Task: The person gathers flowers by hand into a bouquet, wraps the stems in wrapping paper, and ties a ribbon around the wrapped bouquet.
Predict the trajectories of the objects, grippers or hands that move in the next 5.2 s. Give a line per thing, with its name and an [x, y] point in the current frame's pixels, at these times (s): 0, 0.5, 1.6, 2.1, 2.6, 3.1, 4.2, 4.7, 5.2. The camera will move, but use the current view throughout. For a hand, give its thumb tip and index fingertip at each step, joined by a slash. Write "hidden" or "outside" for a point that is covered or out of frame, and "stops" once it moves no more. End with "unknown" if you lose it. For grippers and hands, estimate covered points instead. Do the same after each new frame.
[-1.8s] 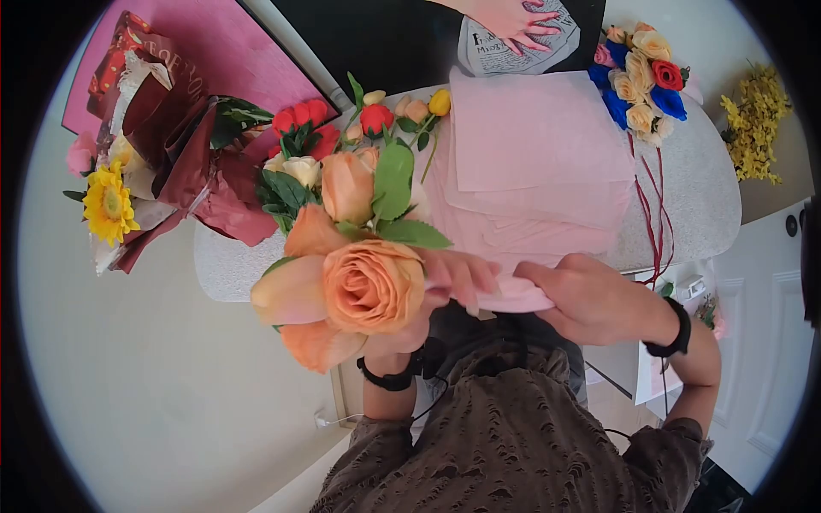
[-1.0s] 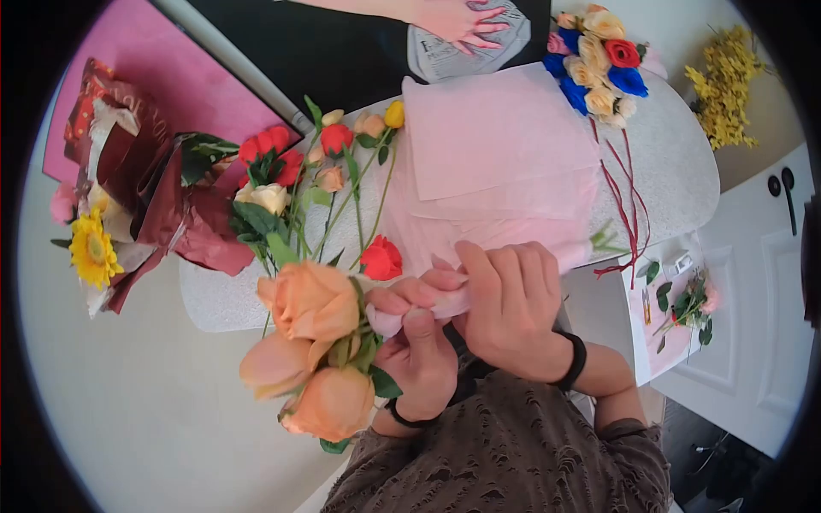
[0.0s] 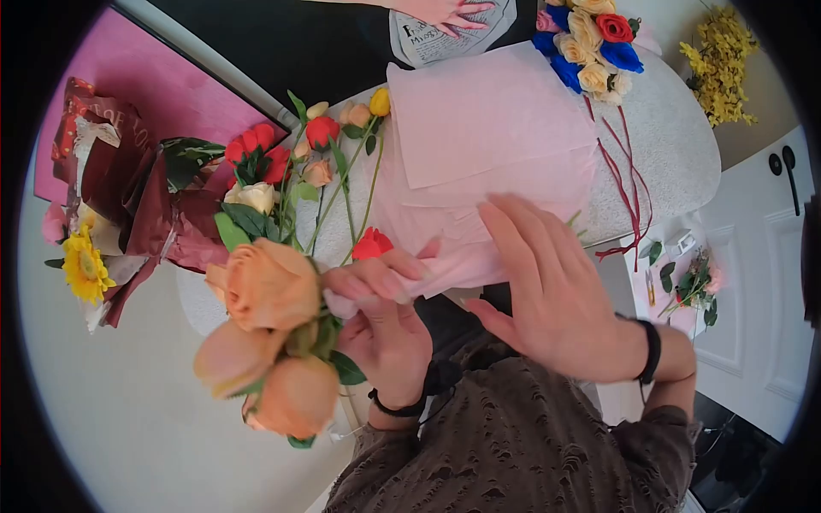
peach and white rose bouquet: [293, 327] [320, 338] [346, 332] [248, 306] [313, 303] [355, 281] [231, 338] [223, 356] [341, 324]
pink wrapping paper sheet: [455, 269] [487, 329] [475, 316] [438, 363] [450, 304] [464, 353] [395, 293] [390, 294] [451, 282]
left hand: [374, 282]/[349, 287] [380, 348]/[403, 349] [409, 328]/[426, 314] [255, 332]/[298, 353] [422, 302]/[399, 287] [397, 338]/[441, 331] [327, 319]/[315, 291] [322, 329]/[306, 302] [364, 323]/[343, 290]
right hand: [496, 310]/[499, 208] [496, 361]/[517, 351] [459, 322]/[482, 309] [537, 390]/[571, 372] [481, 325]/[479, 273] [454, 356]/[450, 350] [495, 283]/[503, 251] [501, 297]/[500, 261] [491, 283]/[500, 270]

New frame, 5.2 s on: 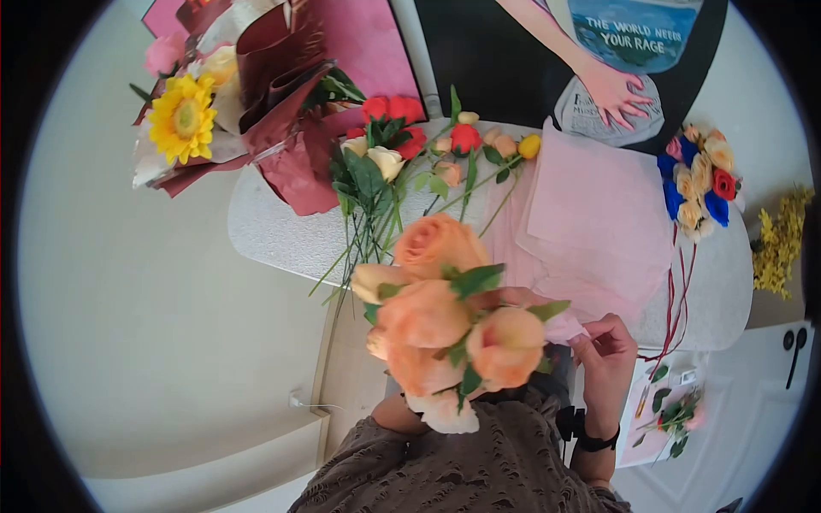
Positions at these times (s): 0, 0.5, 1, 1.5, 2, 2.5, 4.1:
peach and white rose bouquet: [449, 321] [589, 348] [581, 310] [518, 234] [517, 228] [522, 238] [513, 278]
pink wrapping paper sheet: [561, 328] [556, 333] [552, 337] [548, 341] [554, 321] [551, 336] [554, 367]
dark red ribbon: [686, 305] [686, 305] [686, 305] [686, 305] [695, 303] [727, 281] [514, 342]
left hand: [506, 332]/[500, 299] [543, 374]/[552, 340] [556, 367]/[559, 336] [530, 296]/[525, 271] [541, 267]/[540, 248] [541, 280]/[539, 264] [527, 288]/[529, 265]
right hand: [569, 340]/[580, 333] [608, 361]/[631, 331] [592, 318]/[605, 300] [698, 257]/[701, 258] [706, 274]/[707, 277] [734, 241]/[734, 243] [564, 337]/[550, 327]

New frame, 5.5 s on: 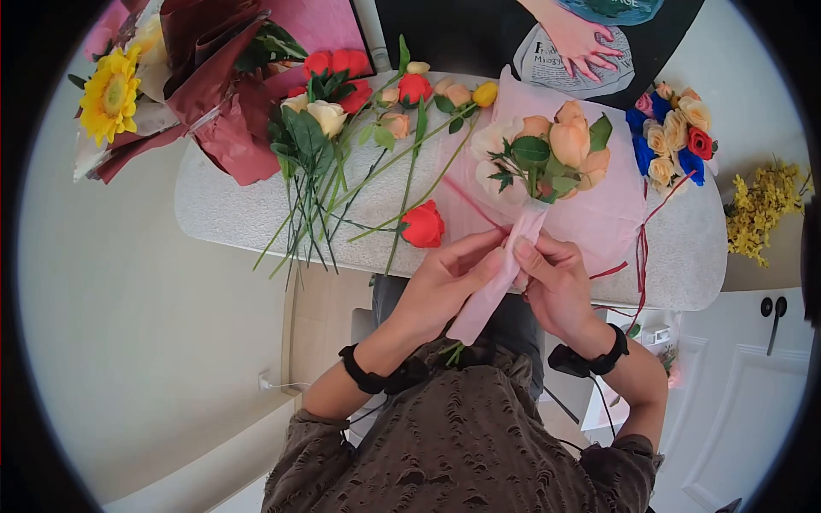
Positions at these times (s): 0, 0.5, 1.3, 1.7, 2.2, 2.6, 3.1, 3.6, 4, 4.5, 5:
peach and white rose bouquet: [541, 173] [506, 178] [495, 197] stops
pink wrapping paper sheet: [498, 280] [490, 296] [493, 298] [493, 300] [493, 301] [493, 300] [492, 299] [492, 296] [494, 298] [491, 297] [495, 287]
dark red ribbon: [513, 237] [511, 271] [520, 258] [513, 264] [508, 261] [516, 253] [499, 249] [503, 245] [503, 245] [506, 252] [507, 254]
left hand: [498, 262]/[506, 242] [492, 251]/[500, 240] [498, 252]/[499, 245] [492, 263]/[497, 256] [491, 273]/[500, 259] [493, 267]/[500, 259] [497, 262]/[499, 257] [493, 248]/[488, 240] [494, 249]/[485, 236] [495, 253]/[496, 243] [464, 259]/[472, 257]
right hand: [521, 247]/[504, 246] [503, 253]/[489, 252] [538, 262]/[518, 248] [519, 233]/[510, 237] [504, 217]/[503, 229] [593, 199]/[575, 202] [511, 252]/[510, 246] [518, 257]/[514, 244] [527, 259]/[513, 236] [520, 261]/[518, 245] [555, 244]/[557, 231]

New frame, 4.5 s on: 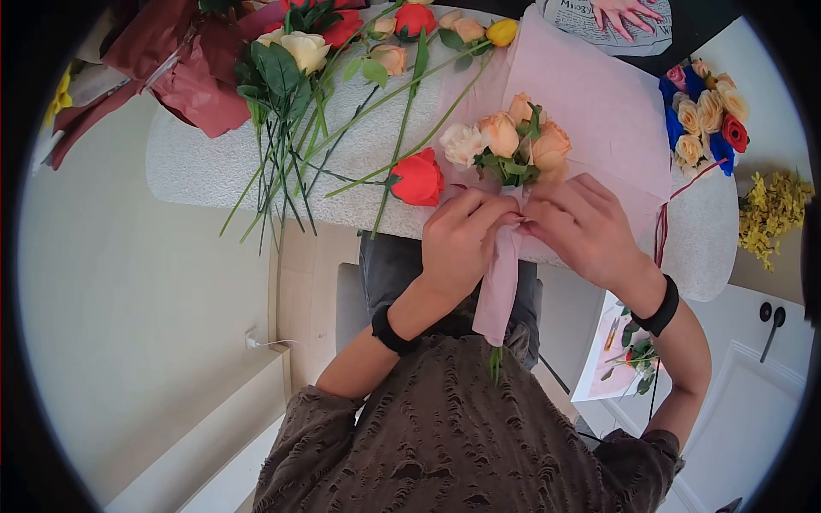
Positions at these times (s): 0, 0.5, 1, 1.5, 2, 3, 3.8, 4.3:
peach and white rose bouquet: [508, 151] [512, 150] [518, 151] [525, 149] [523, 150] [534, 160] [548, 184] [525, 139]
pink wrapping paper sheet: [500, 273] [505, 261] [521, 260] [533, 260] [534, 267] [713, 260] [629, 291] [609, 325]
dark red ribbon: [522, 219] [522, 221] [522, 218] [538, 218] [532, 224] [612, 204] [601, 262] [589, 232]
left hand: [507, 218]/[509, 207] [468, 223]/[479, 222] [435, 221]/[449, 221] [458, 250]/[467, 220] [509, 230]/[506, 219] [603, 245]/[624, 245] [560, 273]/[578, 252] [571, 253]/[572, 231]
right hand: [538, 233]/[539, 214] [579, 216]/[585, 201] [626, 216]/[628, 200] [634, 212]/[652, 214] [539, 240]/[556, 216] [634, 203]/[606, 231] [635, 265]/[622, 250] [621, 257]/[612, 253]

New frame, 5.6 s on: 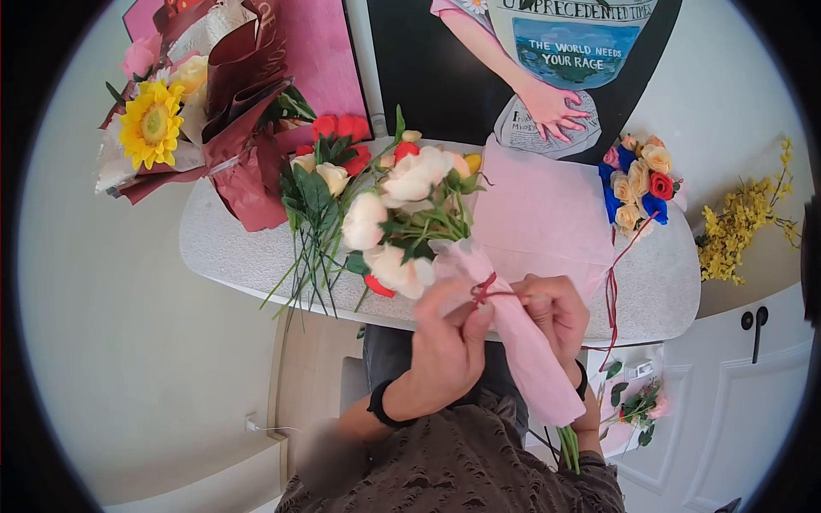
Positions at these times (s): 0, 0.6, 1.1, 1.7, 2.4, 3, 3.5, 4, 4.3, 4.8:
peach and white rose bouquet: [417, 224] [426, 273] [451, 260] [500, 260] [452, 279] [458, 277] [438, 272] [458, 249] [470, 317] [493, 295]
pink wrapping paper sheet: [520, 336] [574, 317] [549, 274] [541, 327] [561, 301] [538, 301] [519, 323] [529, 337] [533, 334] [540, 330]
dark red ribbon: [485, 290] [513, 295] [502, 272] [518, 300] [522, 299] [514, 300] [497, 306] [513, 309] [537, 294] [582, 264]
left hand: [477, 305]/[455, 284] [511, 332]/[510, 313] [510, 283]/[503, 277] [494, 320]/[506, 304] [505, 329]/[523, 307] [501, 318]/[511, 304] [494, 320]/[490, 315] [494, 331]/[495, 330] [478, 324]/[478, 320] [535, 308]/[537, 298]
right hand: [534, 294]/[520, 295] [548, 260]/[531, 267] [507, 286]/[504, 289] [533, 292]/[531, 296] [526, 301]/[518, 302] [542, 332]/[528, 320] [525, 311]/[517, 312] [540, 294]/[530, 298] [552, 291]/[538, 297] [568, 271]/[558, 262]

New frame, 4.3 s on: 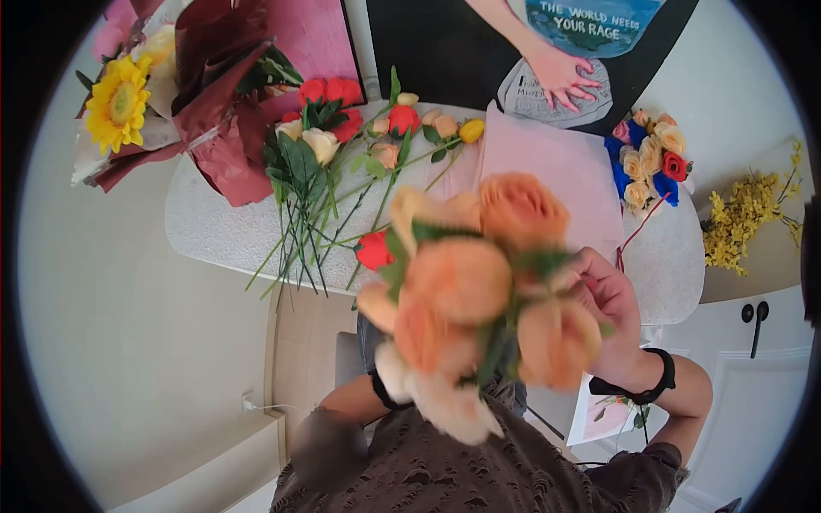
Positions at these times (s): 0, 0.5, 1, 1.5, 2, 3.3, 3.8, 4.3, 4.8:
peach and white rose bouquet: [475, 301] [506, 281] [559, 390] [502, 367] [473, 364] [457, 359] [458, 352] [469, 348] [460, 359]
pink wrapping paper sheet: [545, 323] [555, 320] [566, 316] [457, 280] [461, 267] [467, 272] [467, 263] stops
dark red ribbon: [552, 279] [609, 250] [582, 279] [486, 324] [475, 316] [470, 316] [465, 303] stops
left hand: [482, 307]/[482, 302] [554, 299]/[557, 288] [536, 336]/[541, 318] [483, 341]/[481, 330] [474, 319]/[469, 313] [463, 314]/[471, 305] [465, 303]/[459, 287] [463, 300]/[463, 293] [464, 292]/[461, 288]
right hand: [572, 278]/[554, 283] [592, 256]/[581, 246] [568, 275]/[565, 269] [494, 322]/[490, 317] [483, 308]/[485, 304] [479, 305]/[486, 302] [476, 315]/[470, 292] [476, 310]/[476, 300] [462, 316]/[479, 302]

